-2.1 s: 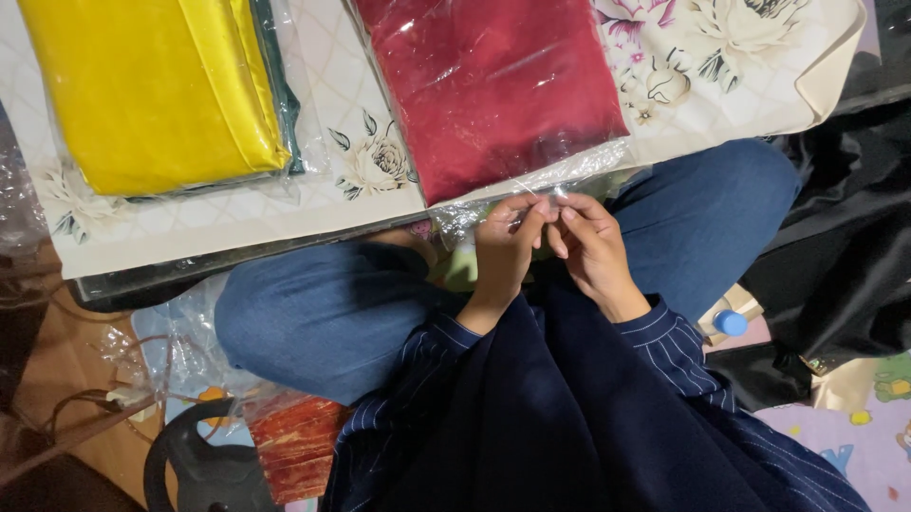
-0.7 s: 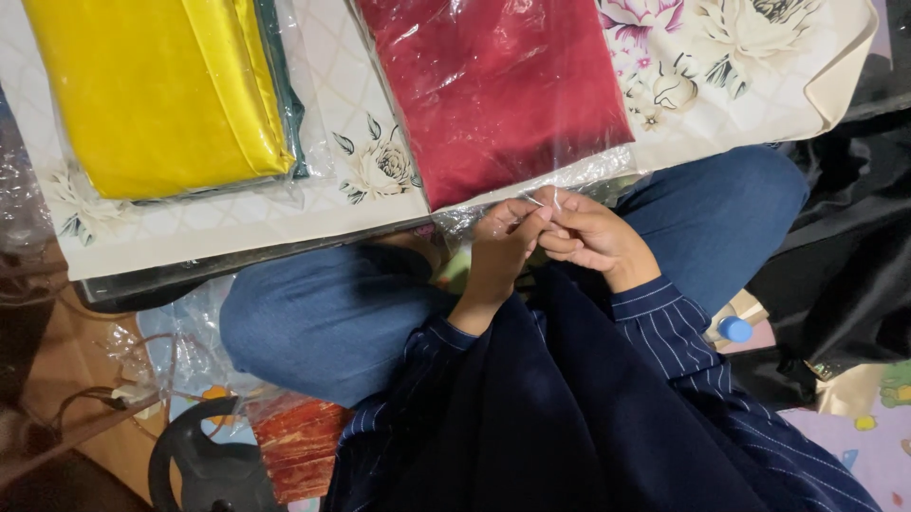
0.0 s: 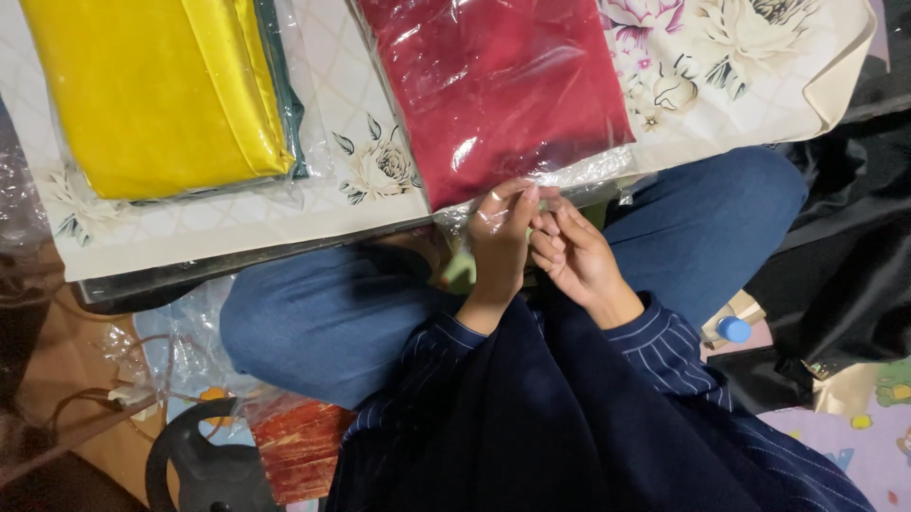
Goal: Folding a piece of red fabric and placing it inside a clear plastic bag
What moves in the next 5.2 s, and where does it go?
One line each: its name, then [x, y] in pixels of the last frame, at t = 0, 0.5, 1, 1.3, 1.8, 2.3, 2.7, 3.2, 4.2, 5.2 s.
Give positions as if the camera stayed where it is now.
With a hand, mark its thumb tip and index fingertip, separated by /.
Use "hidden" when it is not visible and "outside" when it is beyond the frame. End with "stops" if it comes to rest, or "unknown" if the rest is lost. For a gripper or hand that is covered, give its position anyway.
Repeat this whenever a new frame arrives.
red fabric in a clear plastic bag: [497, 85] [500, 84] [498, 86] [497, 84] [496, 80] [491, 63] [484, 42] [554, 44] [488, 24] [508, 65]
left hand: [539, 189]/[539, 180] [560, 214]/[541, 177] [541, 218]/[536, 207] [537, 234]/[549, 227] [471, 233]/[463, 229] [457, 195]/[492, 174] [559, 221]/[575, 174] [647, 273]/[678, 183] [477, 198]/[327, 117] [477, 203]/[474, 200]
right hand: [561, 208]/[555, 207] [562, 226]/[554, 217] [564, 207]/[561, 208] [560, 204]/[555, 209] [540, 234]/[544, 255] [477, 304]/[483, 302] [495, 249]/[506, 223] [694, 143]/[684, 127] [594, 137]/[554, 134] [605, 162]/[599, 162]

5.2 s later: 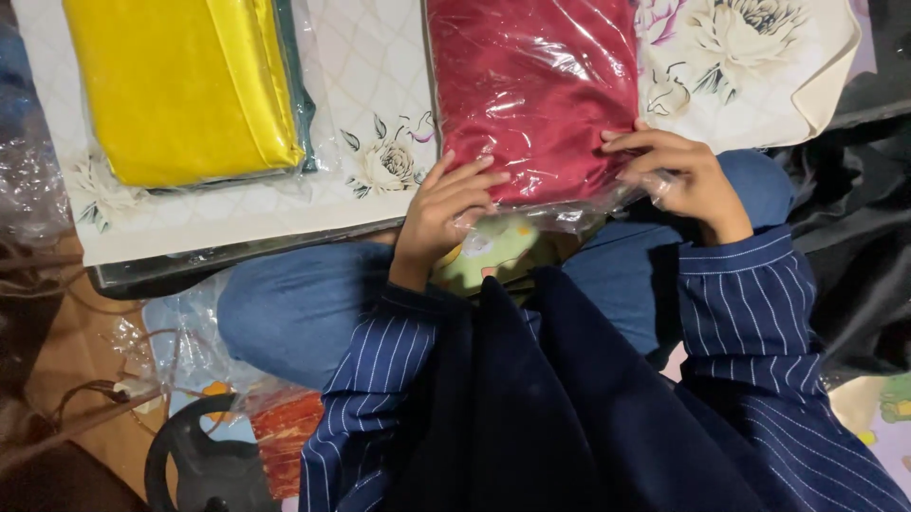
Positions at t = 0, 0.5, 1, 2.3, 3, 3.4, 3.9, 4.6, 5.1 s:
left hand: [498, 216]/[494, 213] [491, 189]/[495, 194] [497, 191]/[490, 194] [488, 175]/[486, 172] [480, 173]/[483, 164] [478, 168]/[473, 153] [477, 174]/[472, 162] [479, 176]/[468, 159] [487, 186]/[451, 170]
right hand: [624, 180]/[618, 180] [632, 153]/[624, 151] [639, 153]/[629, 156] [624, 146]/[643, 169] [609, 154]/[609, 139] [611, 144]/[613, 146] [593, 138]/[595, 140] [588, 149]/[597, 117] [489, 169]/[497, 164]

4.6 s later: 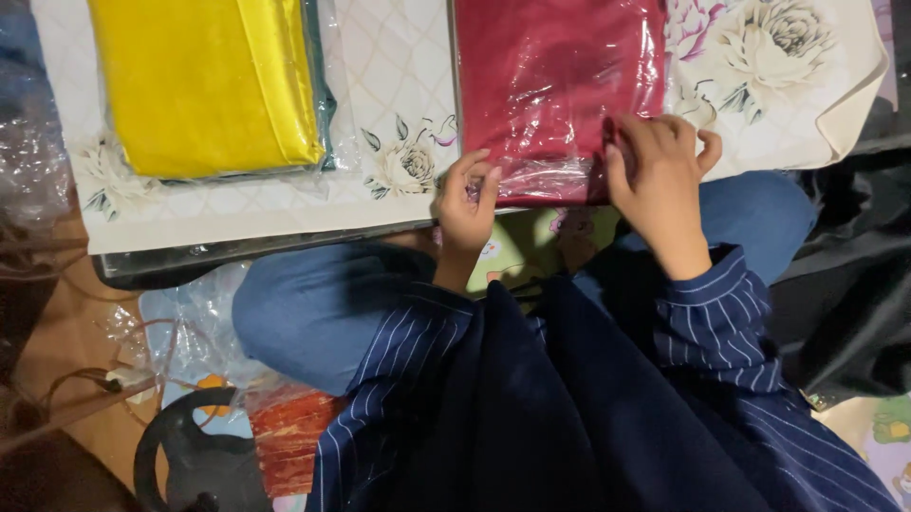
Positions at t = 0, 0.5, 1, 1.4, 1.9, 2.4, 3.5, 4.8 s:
red fabric in a clear plastic bag: [561, 82] [558, 76] [557, 77] [556, 75] [557, 79] [560, 77] [566, 46] [555, 33]
left hand: [497, 169]/[487, 152] [504, 181]/[468, 163] [479, 155]/[463, 154] [491, 162]/[453, 146] [528, 180]/[524, 138] [532, 184]/[545, 146] [542, 139]/[544, 89] [553, 7]/outside
right hand: [607, 147]/[617, 115] [507, 163]/[515, 158] [498, 159]/[513, 151] [510, 152]/[513, 145] [594, 149]/[584, 129] [553, 189]/[547, 153] [581, 135]/[587, 81] [563, 11]/outside

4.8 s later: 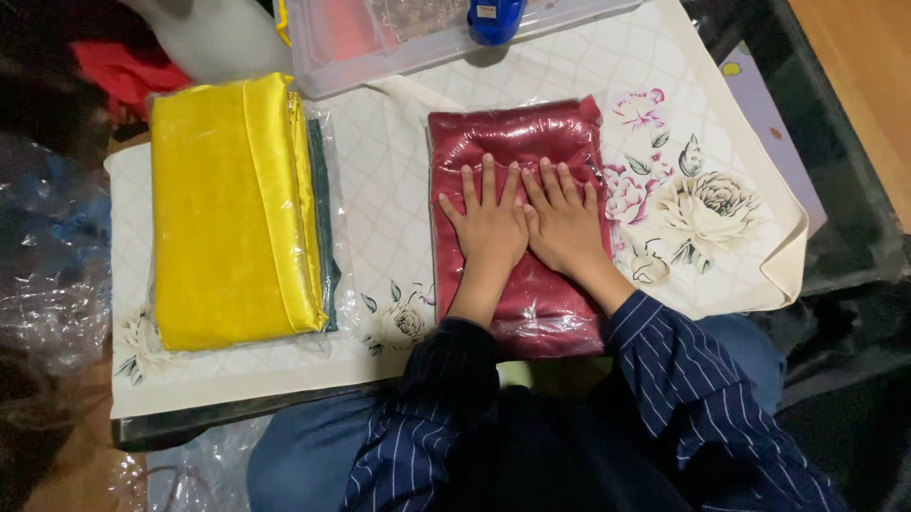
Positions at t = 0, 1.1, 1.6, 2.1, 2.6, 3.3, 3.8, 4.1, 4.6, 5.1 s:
left hand: [520, 204]/[515, 166] [519, 166]/[516, 133] [516, 170]/[509, 131] [517, 229]/[512, 192] [516, 222]/[511, 185] [523, 303]/[496, 262] [502, 303]/[482, 265] [515, 300]/[515, 263] [516, 303]/[517, 266] [517, 250]/[513, 214]
right hand: [527, 208]/[525, 173] [523, 158]/[519, 131] [529, 164]/[526, 127] [524, 220]/[531, 180] [528, 214]/[531, 173] [531, 305]/[526, 267] [542, 301]/[547, 258] [522, 306]/[525, 261] [523, 306]/[525, 261] [558, 252]/[573, 211]

